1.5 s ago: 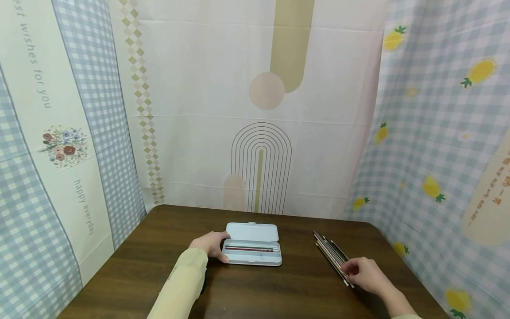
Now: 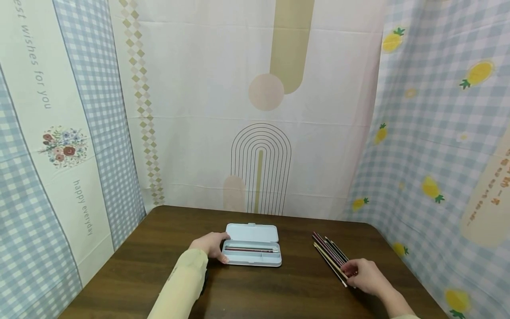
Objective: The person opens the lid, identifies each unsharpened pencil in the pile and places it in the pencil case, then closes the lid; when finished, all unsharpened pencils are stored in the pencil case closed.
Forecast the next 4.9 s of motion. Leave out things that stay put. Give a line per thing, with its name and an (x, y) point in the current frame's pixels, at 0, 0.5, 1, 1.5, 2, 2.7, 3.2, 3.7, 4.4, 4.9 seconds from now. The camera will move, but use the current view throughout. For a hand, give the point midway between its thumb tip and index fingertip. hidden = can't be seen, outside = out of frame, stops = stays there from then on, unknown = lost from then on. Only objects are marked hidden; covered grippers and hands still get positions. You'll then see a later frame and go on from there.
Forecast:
yellow pencil: (333, 264) (331, 261) (327, 256) (318, 252) (306, 247) (290, 244) (276, 246) (270, 245) (261, 246) (252, 245)
right hand: (346, 275) (345, 274) (342, 270) (333, 267) (322, 261) (306, 255) (293, 253) (288, 252) (279, 252) (272, 250)

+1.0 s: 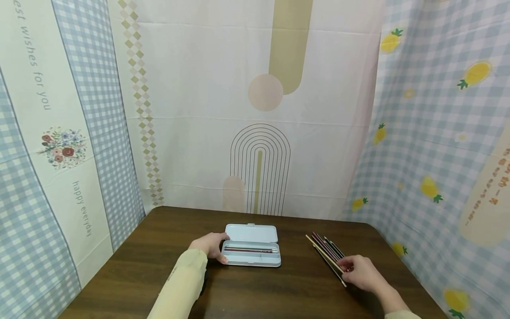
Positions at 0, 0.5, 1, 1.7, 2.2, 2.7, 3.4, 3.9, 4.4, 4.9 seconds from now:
yellow pencil: (327, 256) (318, 252) (305, 247) (290, 245) (276, 246) (270, 246) (260, 246) (251, 246) stops
right hand: (341, 270) (333, 267) (321, 261) (305, 255) (292, 253) (287, 253) (279, 252) (272, 251) stops

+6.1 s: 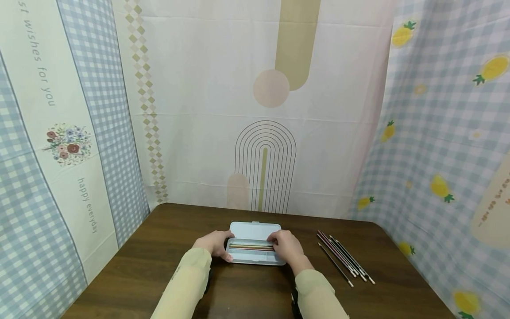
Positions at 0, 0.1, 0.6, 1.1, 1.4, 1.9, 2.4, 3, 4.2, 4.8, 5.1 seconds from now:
right hand: (273, 243) (273, 243) (274, 244) (274, 245) (274, 245) (276, 243) (292, 240) (326, 246) (339, 259) stops

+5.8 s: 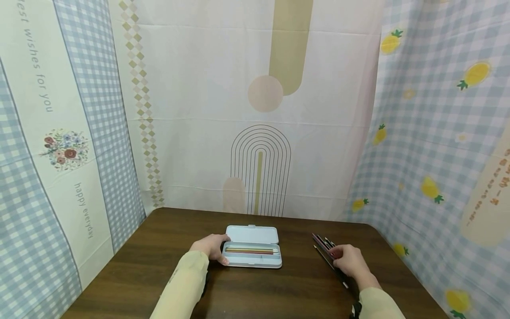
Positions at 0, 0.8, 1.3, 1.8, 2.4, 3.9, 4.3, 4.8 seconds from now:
purple pencil: (330, 253) (323, 249) (314, 247) (304, 245) (289, 245) (254, 248) (250, 248) (249, 248)
right hand: (334, 258) (330, 255) (322, 254) (312, 252) (299, 251) (270, 249) (265, 247) (264, 246)

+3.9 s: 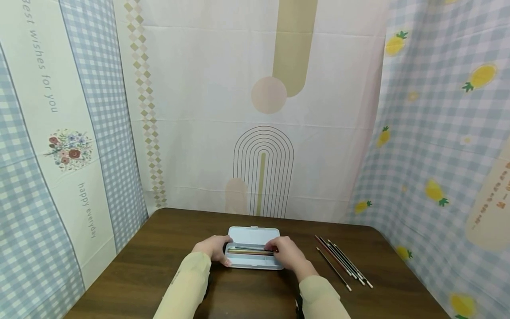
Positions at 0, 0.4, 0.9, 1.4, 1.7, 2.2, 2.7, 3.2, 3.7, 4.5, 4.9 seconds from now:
right hand: (272, 251) (267, 249) (266, 248) (268, 248) (268, 249) (272, 247) (279, 245) (292, 245) (311, 247) (334, 255) (335, 257)

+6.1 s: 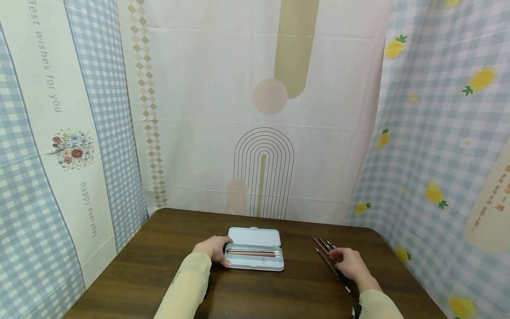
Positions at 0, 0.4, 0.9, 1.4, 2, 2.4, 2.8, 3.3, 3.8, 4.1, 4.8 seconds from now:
red pencil: (332, 257) (332, 257) (331, 258) (331, 257) (307, 243) (291, 243) (274, 245) (266, 246) (261, 248) (258, 248) (252, 247)
right hand: (334, 260) (334, 262) (334, 263) (333, 259) (315, 249) (301, 250) (286, 250) (278, 250) (275, 251) (272, 252) (267, 250)

